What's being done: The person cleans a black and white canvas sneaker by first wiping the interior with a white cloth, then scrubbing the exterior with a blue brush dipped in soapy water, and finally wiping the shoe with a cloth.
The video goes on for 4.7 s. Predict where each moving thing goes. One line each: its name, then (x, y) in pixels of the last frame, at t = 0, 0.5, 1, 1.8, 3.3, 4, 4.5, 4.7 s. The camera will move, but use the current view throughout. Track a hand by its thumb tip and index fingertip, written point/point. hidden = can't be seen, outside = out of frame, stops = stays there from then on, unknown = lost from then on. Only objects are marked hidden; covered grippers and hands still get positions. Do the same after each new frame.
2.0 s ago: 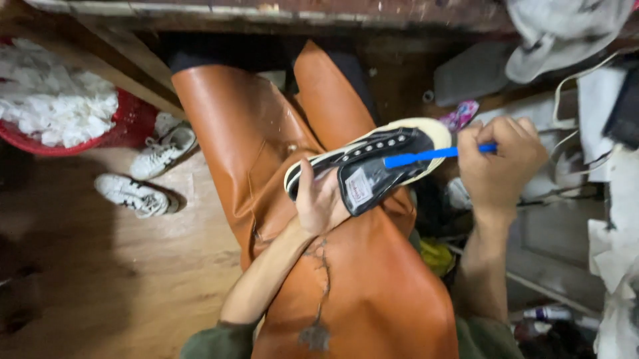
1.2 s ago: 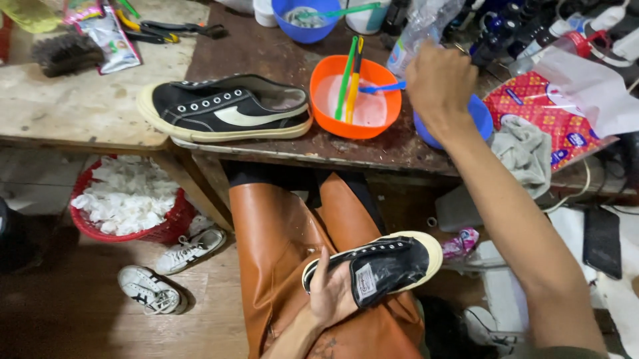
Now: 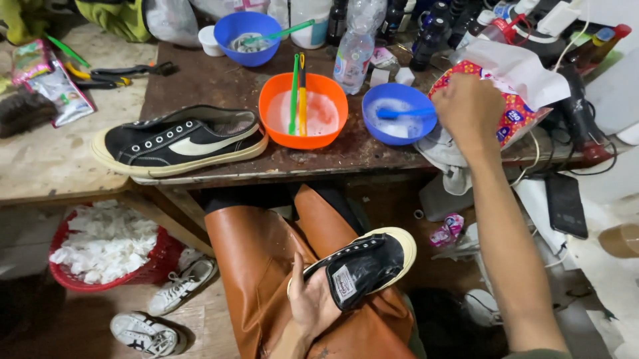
blue toothbrush: (414, 113) (429, 105) (462, 168) (394, 253) (421, 243) (398, 260) (408, 257) (384, 270)
left hand: (299, 252)/(361, 250) (301, 248)/(362, 248) (302, 250)/(355, 245) (314, 256)/(356, 248) (323, 256)/(353, 248) (311, 253)/(361, 248) (293, 258)/(352, 245) (294, 256)/(354, 245)
right hand: (446, 90)/(454, 107) (477, 75)/(471, 98) (468, 150)/(483, 173) (403, 227)/(416, 245) (440, 220)/(446, 240) (416, 241)/(422, 259) (429, 243)/(428, 258) (421, 249)/(420, 265)

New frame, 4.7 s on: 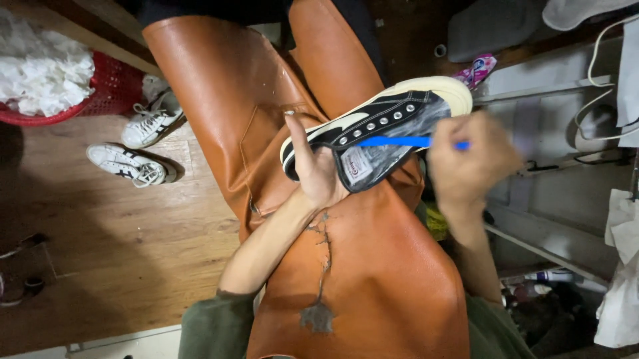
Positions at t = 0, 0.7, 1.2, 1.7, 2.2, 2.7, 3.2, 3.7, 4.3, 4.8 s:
black and white canvas sneaker: (377, 132) (380, 126) (376, 127) (372, 130) (363, 130) (363, 139) (358, 135) (376, 135) (375, 131) (376, 127)
blue toothbrush: (414, 142) (442, 108) (388, 143) (396, 131) (402, 119) (379, 159) (369, 157) (404, 151) (381, 150) (399, 142)
left hand: (292, 116)/(385, 106) (304, 102)/(391, 101) (293, 103)/(385, 104) (296, 101)/(393, 102) (295, 104)/(392, 105) (301, 116)/(386, 113) (319, 114)/(386, 114) (352, 137)/(386, 136) (307, 130)/(376, 127) (283, 127)/(378, 125)
right hand: (477, 118)/(471, 142) (504, 72)/(489, 114) (451, 102)/(451, 145) (424, 87)/(440, 109) (412, 87)/(437, 103) (407, 118)/(421, 132) (390, 105)/(416, 120) (450, 115)/(449, 144) (427, 116)/(433, 139) (457, 120)/(481, 111)

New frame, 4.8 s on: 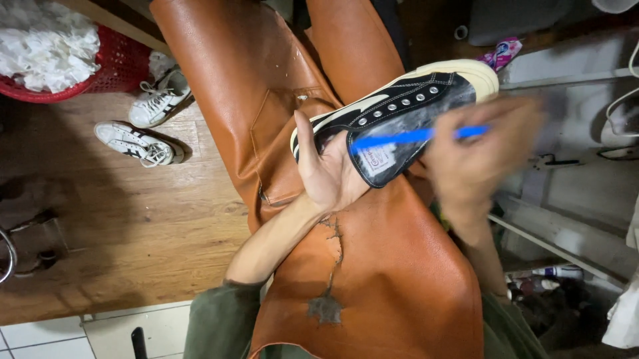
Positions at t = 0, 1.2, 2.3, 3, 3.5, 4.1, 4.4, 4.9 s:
black and white canvas sneaker: (396, 118) (396, 118) (397, 113) (394, 108) (395, 108) (387, 109) (385, 112) (383, 116)
blue toothbrush: (419, 135) (415, 133) (406, 149) (424, 131) (450, 125) (451, 118) (446, 109) (491, 95)
left hand: (297, 115)/(399, 116) (293, 125)/(393, 110) (303, 115)/(398, 111) (292, 93)/(392, 86) (289, 88)/(393, 86) (299, 99)/(394, 91) (298, 109)/(395, 96) (330, 106)/(410, 130)
right hand: (485, 112)/(516, 104) (472, 113)/(477, 122) (457, 112)/(461, 130) (476, 106)/(480, 122) (503, 92)/(502, 114) (495, 86)/(498, 108) (471, 71)/(488, 83) (534, 52)/(557, 59)

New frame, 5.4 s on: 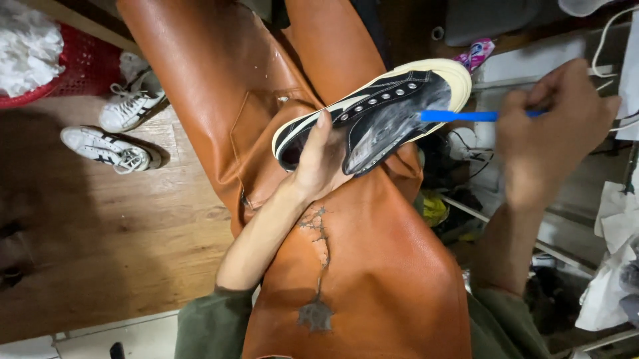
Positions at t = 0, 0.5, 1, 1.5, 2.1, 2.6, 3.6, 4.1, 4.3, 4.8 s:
blue toothbrush: (479, 117) (462, 105) (469, 86) (480, 77) (447, 121) (388, 155) (422, 110) (430, 123) (399, 140) (447, 81)
left hand: (328, 113)/(385, 100) (331, 103)/(394, 101) (324, 120)/(385, 109) (318, 120)/(383, 115) (319, 131)/(380, 110) (300, 103)/(390, 103) (276, 134)/(362, 96) (265, 127)/(374, 92) (270, 125)/(379, 89) (281, 121)/(381, 92)
right hand: (525, 99)/(541, 99) (528, 77)/(527, 91) (527, 35)/(532, 57) (518, 34)/(529, 49) (491, 90)/(492, 107) (442, 116)/(450, 140) (461, 85)/(466, 112) (473, 95)/(470, 121) (461, 96)/(455, 123) (515, 68)/(518, 79)

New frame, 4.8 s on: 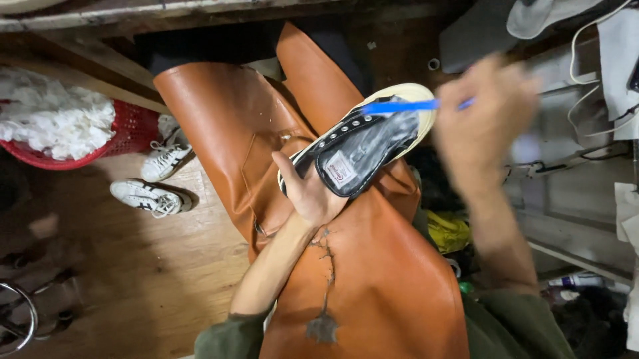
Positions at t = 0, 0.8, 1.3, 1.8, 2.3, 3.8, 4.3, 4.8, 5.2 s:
black and white canvas sneaker: (359, 143) (352, 144) (352, 141) (355, 142) (350, 147) hidden hidden hidden (328, 164)
blue toothbrush: (419, 105) (412, 125) (376, 160) (391, 138) (502, 46) hidden hidden hidden hidden
white tissue: hidden hidden hidden hidden hidden outside outside outside (402, 119)
left hand: (274, 153)/(357, 121) (279, 166)/(348, 124) (265, 155)/(352, 121) (271, 152)/(358, 121) (277, 149)/(354, 121) unknown
right hand: (471, 86)/(473, 95) (447, 109)/(445, 124) (421, 121)/(429, 142) (434, 93)/(441, 111) outside/(581, 43) outside outside outside (443, 139)/(459, 83)

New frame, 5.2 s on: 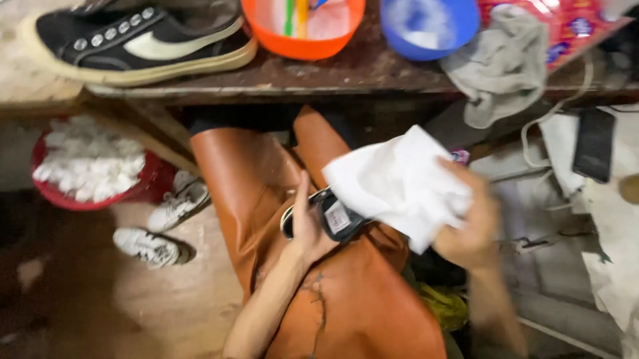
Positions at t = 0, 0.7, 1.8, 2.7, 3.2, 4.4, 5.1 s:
black and white canvas sneaker: (339, 214) (342, 219) (338, 235) (339, 222) (342, 218) (341, 208) (335, 204)
white tissue: (401, 184) (372, 184) (369, 214) (377, 223) (374, 217) (361, 229) (356, 221)
left hand: (304, 170)/(359, 176) (336, 167)/(372, 175) (353, 191)/(362, 213) (355, 186)/(374, 202) (352, 193)/(367, 201) (328, 190)/(358, 190) (318, 188)/(350, 194)
right hand: (434, 204)/(444, 162) (409, 196)/(390, 174) (393, 217)/(381, 201) (380, 233)/(383, 222) (385, 223)/(385, 216) (370, 237)/(367, 226) (336, 226)/(368, 208)

